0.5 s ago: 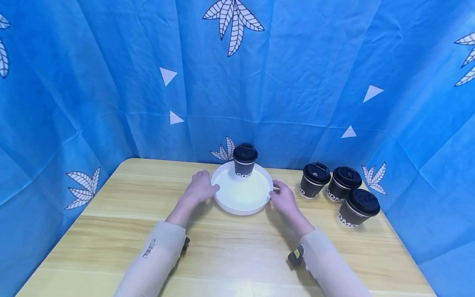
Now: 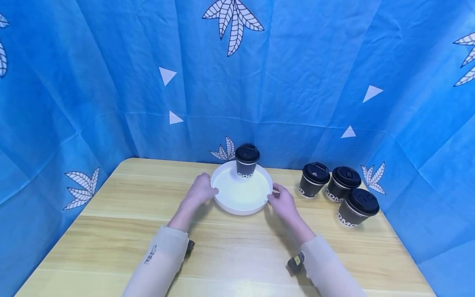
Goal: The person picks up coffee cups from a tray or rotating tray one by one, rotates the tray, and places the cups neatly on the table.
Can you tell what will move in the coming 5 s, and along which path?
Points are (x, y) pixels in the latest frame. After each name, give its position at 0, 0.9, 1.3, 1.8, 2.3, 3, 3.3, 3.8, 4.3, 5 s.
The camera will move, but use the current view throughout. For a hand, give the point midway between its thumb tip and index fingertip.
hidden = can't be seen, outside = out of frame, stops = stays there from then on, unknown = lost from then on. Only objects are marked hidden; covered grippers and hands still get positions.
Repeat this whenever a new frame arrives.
black lidded coffee cup: (247, 161) (250, 162) (251, 162) (254, 164) (256, 165) (257, 167) (258, 167) (259, 168) (260, 170) (261, 172)

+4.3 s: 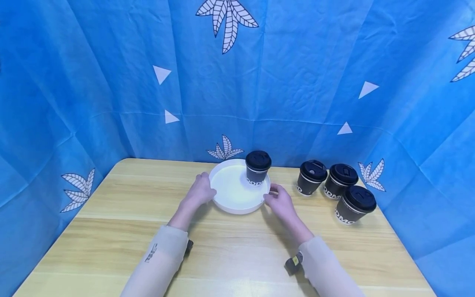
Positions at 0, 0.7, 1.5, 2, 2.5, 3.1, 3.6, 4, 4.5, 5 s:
right hand: (265, 190) (266, 185) (266, 188) (265, 190) (268, 187) (267, 175) (263, 174) (261, 174) stops

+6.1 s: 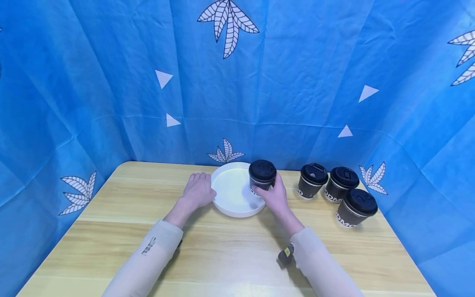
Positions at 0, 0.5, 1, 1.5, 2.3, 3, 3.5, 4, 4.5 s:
black lidded coffee cup: (261, 178) (264, 176) (268, 176) (272, 178) (281, 182) (285, 186) (291, 187) (296, 192) (302, 196)
right hand: (259, 179) (261, 178) (264, 177) (269, 179) (277, 184) (283, 187) (288, 189) (293, 193) (299, 196)

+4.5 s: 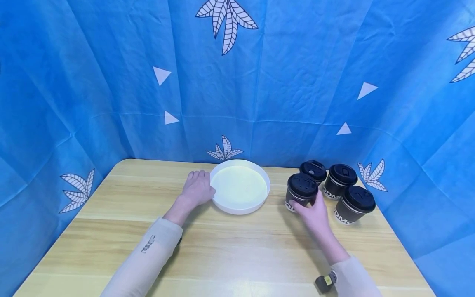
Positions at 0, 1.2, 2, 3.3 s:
black lidded coffee cup: (301, 193) (318, 200) stops
right hand: (298, 194) (316, 202) (321, 204) (330, 211)

